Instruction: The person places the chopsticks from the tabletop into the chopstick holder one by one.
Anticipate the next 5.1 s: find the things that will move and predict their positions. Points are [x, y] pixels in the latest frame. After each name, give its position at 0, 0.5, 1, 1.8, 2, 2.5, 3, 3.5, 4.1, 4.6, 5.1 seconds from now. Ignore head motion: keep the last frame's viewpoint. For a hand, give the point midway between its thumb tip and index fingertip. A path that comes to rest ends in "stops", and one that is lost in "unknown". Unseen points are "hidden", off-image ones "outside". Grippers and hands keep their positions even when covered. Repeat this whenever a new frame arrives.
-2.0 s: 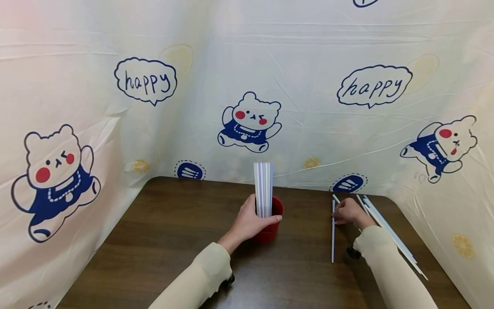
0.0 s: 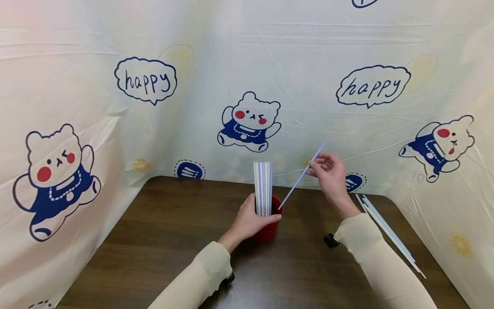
lavender chopstick: [301, 177] [283, 188] [278, 193] [272, 191] hidden hidden hidden hidden hidden hidden hidden
light blue chopstick: [341, 204] [341, 204] [341, 204] [341, 204] [341, 204] [341, 204] [341, 204] [341, 204] [343, 207] [345, 228] [340, 227]
right hand: [306, 160] [279, 179] [271, 184] [269, 188] [276, 185] [300, 189] [317, 203] [330, 207] [340, 210] [338, 216] [335, 218]

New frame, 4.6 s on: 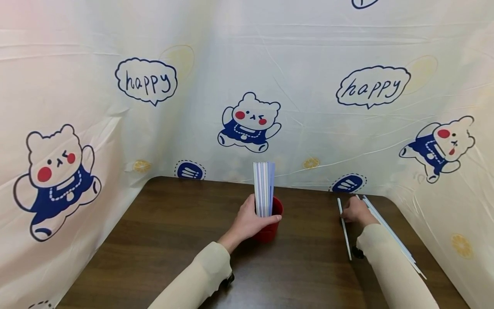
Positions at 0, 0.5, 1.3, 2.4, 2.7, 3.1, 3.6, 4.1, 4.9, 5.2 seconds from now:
light blue chopstick: [344, 228] [339, 227] [324, 192] [298, 183] [289, 187] [287, 187] [282, 188] hidden hidden hidden
right hand: [338, 216] [335, 219] [325, 182] [286, 178] [277, 186] [274, 189] [269, 192] [286, 196] [351, 209] [359, 216]

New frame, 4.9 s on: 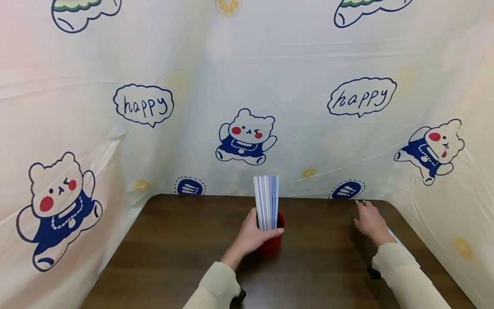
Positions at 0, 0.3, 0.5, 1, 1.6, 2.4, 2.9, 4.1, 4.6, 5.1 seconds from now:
light blue chopstick: [357, 202] [357, 202] [357, 202] [366, 219] [364, 237] [343, 225] [332, 196] [295, 187] [287, 192] [280, 202]
right hand: [351, 215] [360, 222] [361, 224] [366, 228] [358, 234] [336, 226] [325, 197] [285, 191] [275, 202] [271, 210]

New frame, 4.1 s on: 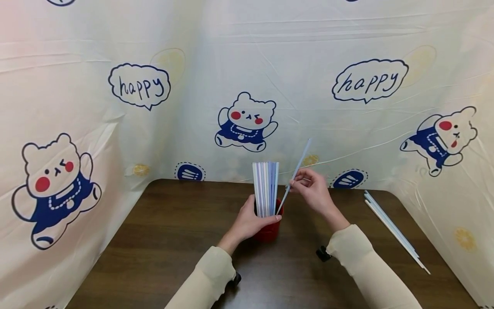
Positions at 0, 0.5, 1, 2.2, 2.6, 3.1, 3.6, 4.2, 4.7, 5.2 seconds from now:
light blue chopstick: [294, 176] [286, 181] [278, 191] hidden hidden hidden hidden hidden hidden hidden
pale pink chopstick: [391, 229] [391, 229] [391, 229] [391, 229] [391, 229] [391, 229] [372, 209] [372, 213] [367, 238] [355, 236]
right hand: [284, 180] [274, 191] [269, 199] [331, 188] [360, 207] [369, 215] [373, 216] [373, 218] [363, 221] [354, 221]

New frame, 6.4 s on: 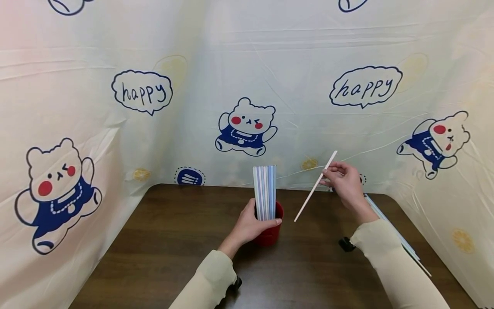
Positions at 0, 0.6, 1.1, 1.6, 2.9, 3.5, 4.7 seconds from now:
pale pink chopstick: [316, 186] [299, 182] [284, 192] [280, 195] stops
pale green chopstick: [425, 270] [425, 270] [425, 270] [425, 270] hidden hidden [376, 217]
right hand: [318, 168] [301, 166] [280, 184] [274, 188] [337, 200] [367, 216] [379, 224]

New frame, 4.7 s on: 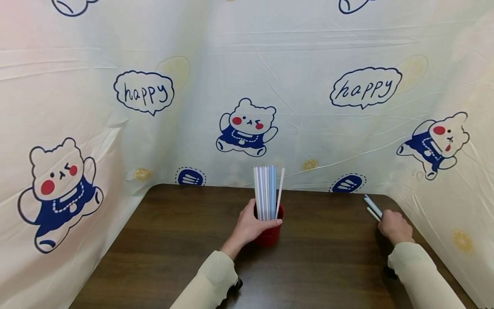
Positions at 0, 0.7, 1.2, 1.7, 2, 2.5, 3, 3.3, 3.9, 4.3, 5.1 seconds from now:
pale green chopstick: [376, 217] [374, 244] [354, 236] [338, 217] [327, 199] [312, 177] [298, 181] [296, 186] [283, 194] stops
right hand: [379, 224] [367, 225] [352, 222] [338, 202] [329, 184] [315, 163] [298, 169] [294, 175] [278, 189] [274, 190] [323, 194]

